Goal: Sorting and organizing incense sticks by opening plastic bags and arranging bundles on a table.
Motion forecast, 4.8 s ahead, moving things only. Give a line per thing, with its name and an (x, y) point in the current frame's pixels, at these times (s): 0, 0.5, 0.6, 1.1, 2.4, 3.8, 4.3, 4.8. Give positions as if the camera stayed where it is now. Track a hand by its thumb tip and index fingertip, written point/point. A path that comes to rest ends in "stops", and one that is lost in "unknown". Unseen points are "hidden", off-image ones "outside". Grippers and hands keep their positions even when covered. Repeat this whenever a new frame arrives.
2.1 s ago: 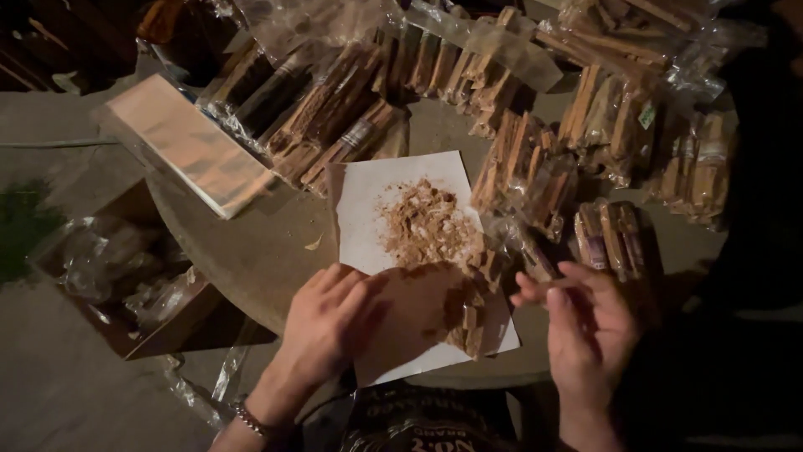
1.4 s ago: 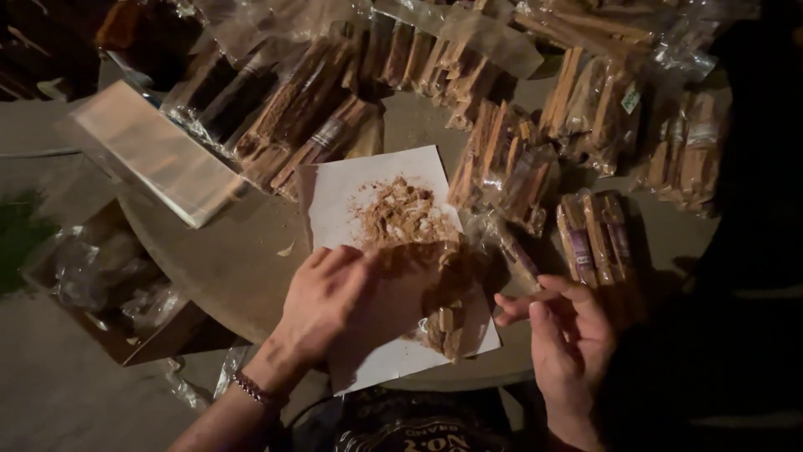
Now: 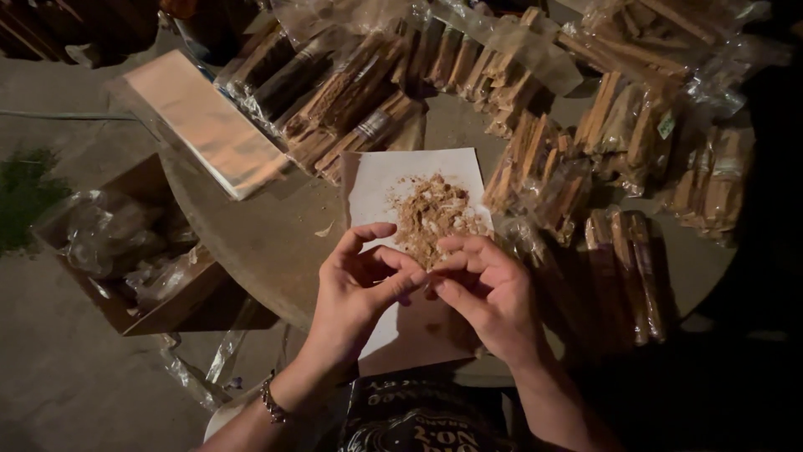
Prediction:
clear bag of short wood pieces with purple label: (459, 329) (459, 329) (459, 329) (459, 329) (459, 329) (462, 285) (490, 242) (462, 274)
left hand: (427, 279)/(398, 232) (404, 265)/(380, 229) (398, 263)/(375, 228) (395, 257)/(379, 227) (415, 259)/(416, 241) (491, 234)/(473, 93) (499, 192)/(479, 69) (464, 194)/(432, 74)
right hand: (431, 286)/(436, 248) (442, 277)/(453, 241) (444, 276)/(454, 239) (442, 276)/(449, 245) (509, 235)/(506, 212) (506, 314)/(539, 250) (467, 243)/(485, 181) (526, 207)/(455, 192)

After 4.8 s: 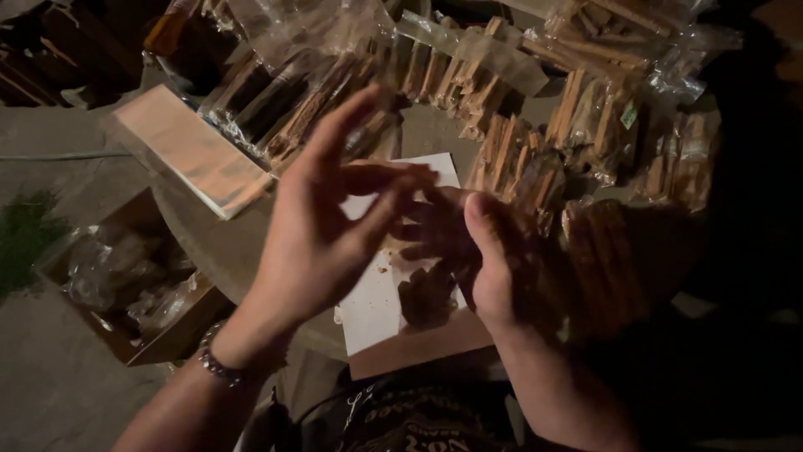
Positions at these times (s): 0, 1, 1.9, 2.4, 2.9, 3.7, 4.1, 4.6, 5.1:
clear bag of short wood pieces with purple label: (433, 270) (429, 266) (421, 269) (455, 266) (455, 258) (440, 273) (432, 274) (435, 274) (429, 278)
left hand: (418, 192)/(377, 87) (444, 179)/(435, 202) (438, 210)/(435, 212) (352, 182)/(399, 163) (463, 293)/(465, 269) (432, 196)/(434, 182) (424, 191)/(428, 188) (420, 214)/(429, 199) (439, 293)/(440, 279)
right hand: (478, 199)/(417, 192) (453, 208)/(410, 203) (459, 214)/(414, 217) (517, 204)/(473, 240) (562, 94)/(436, 98) (424, 189)/(410, 213) (421, 205)/(404, 214) (426, 330)/(443, 265) (432, 340)/(431, 318)

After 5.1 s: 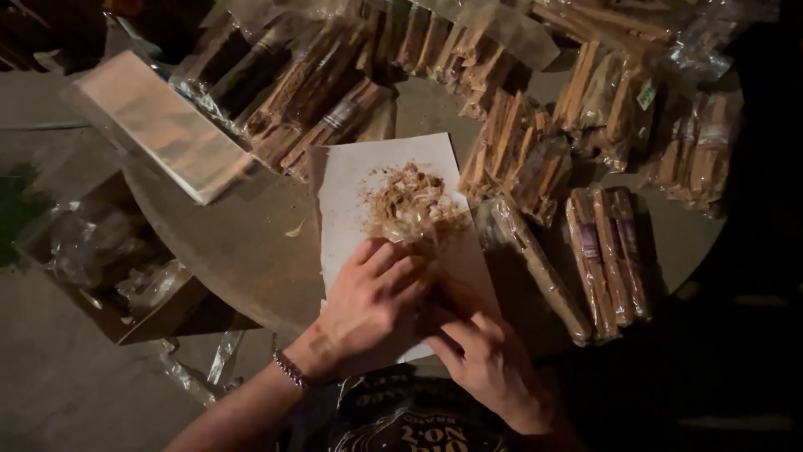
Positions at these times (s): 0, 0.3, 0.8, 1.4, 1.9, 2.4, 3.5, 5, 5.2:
clear bag of short wood pieces with purple label: (424, 270) (425, 273) (426, 273) (413, 239) (422, 270) (436, 259) (433, 282) (388, 202) (399, 195)
long slim clear bag of dark and tan incense sticks: (540, 270) (540, 270) (540, 270) (540, 270) (540, 270) (540, 270) (540, 270) (540, 270) (590, 231)
left hand: (435, 287)/(436, 273) (439, 300)/(441, 277) (406, 314)/(446, 273) (407, 266)/(378, 216) (409, 299)/(390, 238) (433, 304)/(435, 248) (446, 321)/(432, 254) (413, 226)/(387, 204) (418, 223)/(383, 188)
right hand: (426, 335)/(426, 312) (449, 340)/(424, 309) (438, 332)/(433, 318) (477, 317)/(505, 222) (444, 296)/(459, 229) (442, 287)/(462, 165) (448, 326)/(475, 225) (529, 284)/(556, 232) (534, 266)/(544, 229)

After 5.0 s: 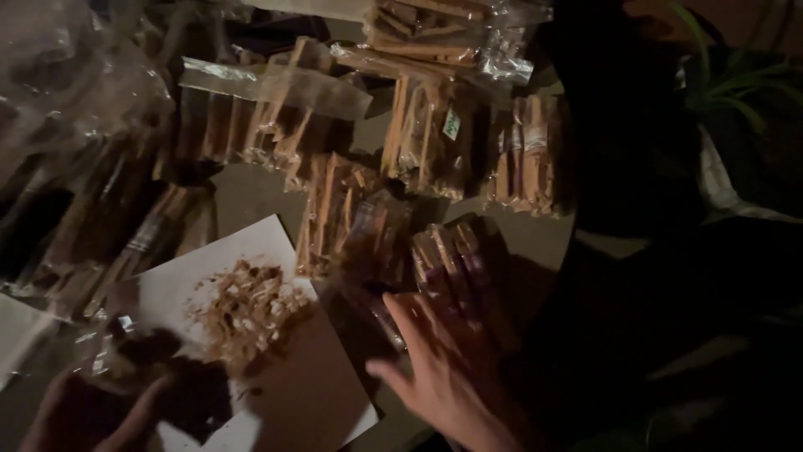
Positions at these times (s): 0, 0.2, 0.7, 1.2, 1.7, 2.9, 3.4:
clear bag of short wood pieces with purple label: (138, 364) (156, 348) (372, 364) (301, 433) stops
long slim clear bag of dark and tan incense sticks: (389, 326) (383, 316) (503, 316) (304, 371) (62, 411) outside outside
left hand: (195, 368)/(157, 354) (200, 364)/(154, 334) (399, 370)/(381, 313) outside/(316, 402) outside outside outside
right hand: (376, 364)/(391, 297) (387, 335)/(384, 294) (496, 318)/(496, 276) (335, 287)/(327, 245) (252, 304)/(229, 302) (212, 363)/(209, 342) (217, 370)/(235, 299)

